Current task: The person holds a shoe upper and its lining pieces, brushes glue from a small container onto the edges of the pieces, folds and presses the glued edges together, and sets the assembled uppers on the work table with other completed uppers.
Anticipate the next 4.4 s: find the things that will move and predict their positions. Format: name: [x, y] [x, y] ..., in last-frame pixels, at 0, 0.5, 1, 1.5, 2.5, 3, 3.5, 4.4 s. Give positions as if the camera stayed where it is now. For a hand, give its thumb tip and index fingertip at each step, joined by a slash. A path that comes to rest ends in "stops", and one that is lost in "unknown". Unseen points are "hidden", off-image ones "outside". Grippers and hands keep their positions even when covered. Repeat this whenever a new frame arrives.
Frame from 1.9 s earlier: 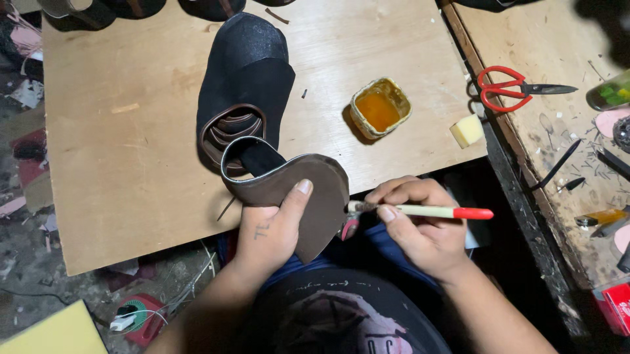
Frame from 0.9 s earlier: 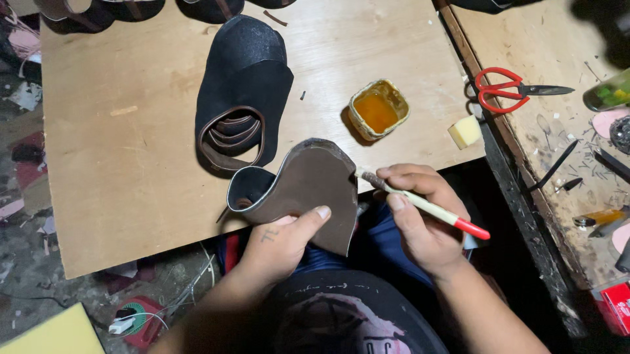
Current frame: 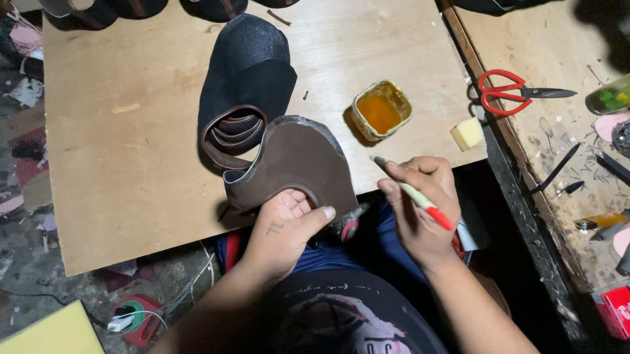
black shoe upper with brown lining: [298, 167] [306, 171] [303, 172] [296, 162] [301, 165] [276, 154] [294, 172] [329, 174]
glue brush with red-tipped handle: [413, 194] [417, 194] [415, 197] [408, 177] [411, 199] [419, 115] [416, 121] [416, 214]
left hand: [327, 211]/[333, 189] [327, 209]/[336, 196] [326, 214]/[338, 200] [327, 216]/[329, 178] [321, 215]/[320, 174] [314, 221]/[299, 162] [310, 204]/[315, 172] [324, 187]/[339, 190]
right hand: [389, 186]/[390, 169] [389, 191]/[391, 178] [382, 195]/[385, 186] [404, 176]/[399, 160] [389, 200]/[388, 186] [402, 123]/[407, 113] [401, 123]/[401, 121] [378, 211]/[386, 203]

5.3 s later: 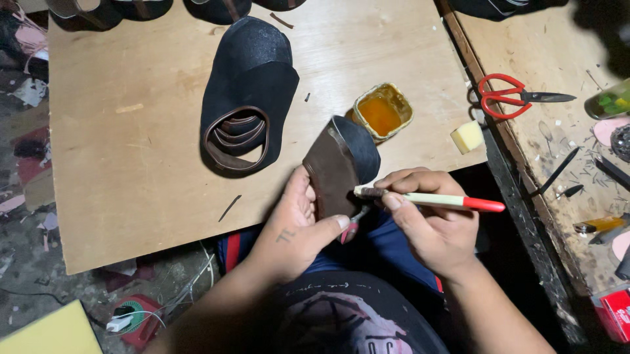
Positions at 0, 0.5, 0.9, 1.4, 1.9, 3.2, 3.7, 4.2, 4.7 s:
black shoe upper with brown lining: [338, 169] [326, 169] [323, 168] [319, 167] [340, 181] [337, 176] [321, 135] [405, 157] [356, 170]
glue brush with red-tipped handle: [429, 200] [438, 209] [434, 225] [433, 234] [439, 211] hidden [393, 156] stops
left hand: [339, 212]/[334, 165] [334, 205]/[329, 163] [330, 199]/[321, 155] [326, 195]/[317, 152] [344, 225]/[339, 169] [331, 233]/[337, 225] [282, 161]/[305, 157] [268, 163]/[292, 165] [300, 188]/[305, 158]
right hand: [394, 203]/[402, 189] [406, 205]/[407, 195] [397, 219]/[399, 209] [393, 229]/[395, 220] [396, 204]/[399, 196] [405, 167]/[386, 121] [381, 223]/[370, 178] [399, 235]/[392, 192] [430, 217]/[414, 198]

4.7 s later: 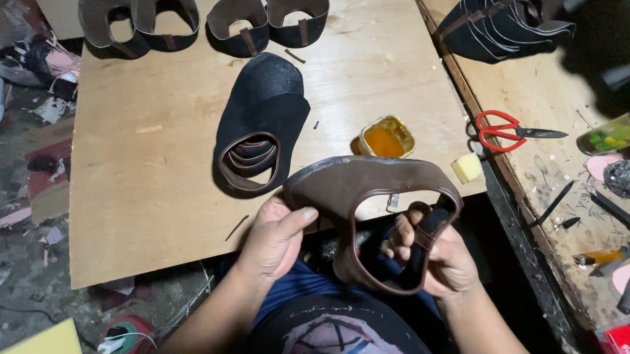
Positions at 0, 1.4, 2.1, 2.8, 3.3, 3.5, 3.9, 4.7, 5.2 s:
black shoe upper with brown lining: [364, 197] [316, 240] [303, 216] [370, 9] outside outside [357, 32] stops
black shoe upper with brown lining: [260, 128] [260, 128] [260, 128] [260, 128] [260, 128] [260, 128] [260, 128] [303, 257] [324, 186]
left hand: [310, 211]/[315, 183] [276, 223]/[261, 209] [263, 198]/[253, 181] [189, 236]/[187, 232] [202, 244]/[202, 246] [204, 241]/[206, 242] [238, 217]/[212, 207] [297, 235]/[312, 221] [301, 258]/[306, 233]
right hand: [433, 244]/[418, 225] [388, 229]/[397, 217] [395, 253]/[374, 238] [394, 71]/[405, 52] [365, 28]/[375, 13] [365, 36]/[385, 0] [318, 160]/[324, 142] [345, 239]/[353, 186] [367, 215]/[389, 180]

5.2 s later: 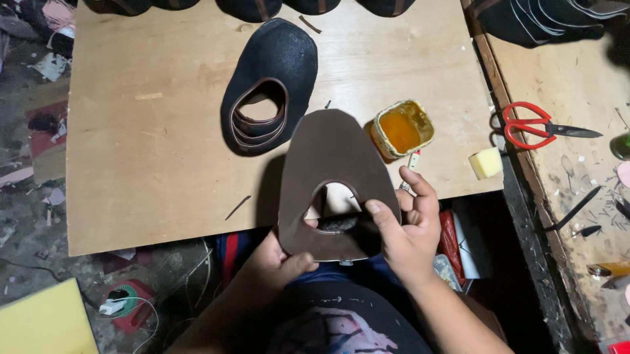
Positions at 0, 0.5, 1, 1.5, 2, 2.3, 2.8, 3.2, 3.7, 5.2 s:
black shoe upper with brown lining: [335, 177] [302, 166] [297, 189] [304, 214] [290, 207] [305, 224] [309, 225] [303, 219] [312, 221] [292, 212]
glue brush with red-tipped handle: [411, 165] [411, 165] [413, 166] [444, 137] [432, 141] [439, 163] [400, 199] [400, 209] [399, 217] [429, 214]
left hand: [302, 246]/[309, 220] [305, 226]/[305, 215] [317, 200]/[327, 196] [314, 229]/[317, 230] [306, 222]/[309, 211] [314, 209]/[324, 204] [321, 212]/[332, 219] [315, 206]/[324, 211] [320, 208]/[328, 216] [313, 217]/[320, 208]
right hand: [375, 207]/[403, 171] [348, 208]/[372, 167] [401, 174]/[429, 160] [438, 141]/[442, 136] [434, 141]/[440, 133] [436, 162]/[437, 154] [376, 208]/[383, 187] [376, 222]/[383, 204] [373, 223]/[382, 206] [398, 215]/[407, 201]

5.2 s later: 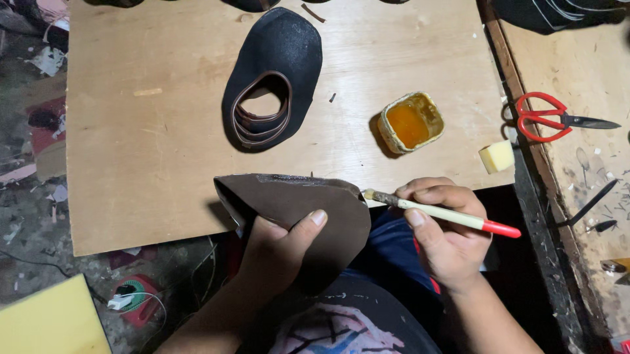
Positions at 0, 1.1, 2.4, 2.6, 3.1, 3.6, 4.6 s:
black shoe upper with brown lining: [300, 218] [301, 207] [302, 203] [307, 210] [297, 206] [295, 206] [304, 188]
glue brush with red-tipped handle: [441, 213] [447, 162] [441, 194] [447, 186] [441, 208] [444, 174] [435, 171]
left hand: [320, 217]/[327, 206] [325, 207]/[338, 190] [323, 210]/[334, 185] [327, 217]/[343, 196] [322, 209]/[334, 191] [309, 201]/[318, 179] [341, 216]/[358, 206]
right hand: [409, 214]/[418, 200] [423, 168]/[422, 158] [408, 197]/[414, 186] [415, 189]/[422, 176] [405, 210]/[412, 198] [419, 172]/[421, 156] [412, 177]/[411, 164]

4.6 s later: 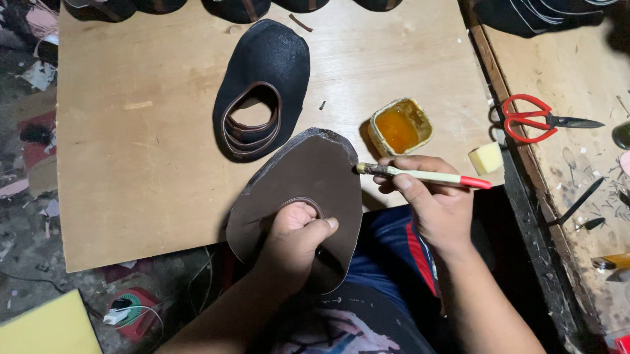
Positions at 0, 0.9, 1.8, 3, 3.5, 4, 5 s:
black shoe upper with brown lining: [295, 197] [294, 210] [290, 183] [279, 177] [269, 171] [282, 176] [279, 198]
glue brush with red-tipped handle: [423, 176] [436, 145] [425, 180] [413, 218] [405, 236] [383, 191] [406, 231]
left hand: [332, 224]/[350, 212] [326, 227]/[337, 226] [336, 210]/[341, 187] [327, 205]/[327, 186] [316, 189]/[313, 170] [331, 195]/[334, 176] [312, 189]/[321, 183]
right hand: [401, 183]/[399, 169] [409, 149]/[411, 135] [397, 185]/[399, 171] [377, 222]/[379, 214] [372, 232]/[372, 220] [349, 216]/[384, 166] [393, 227]/[377, 210]

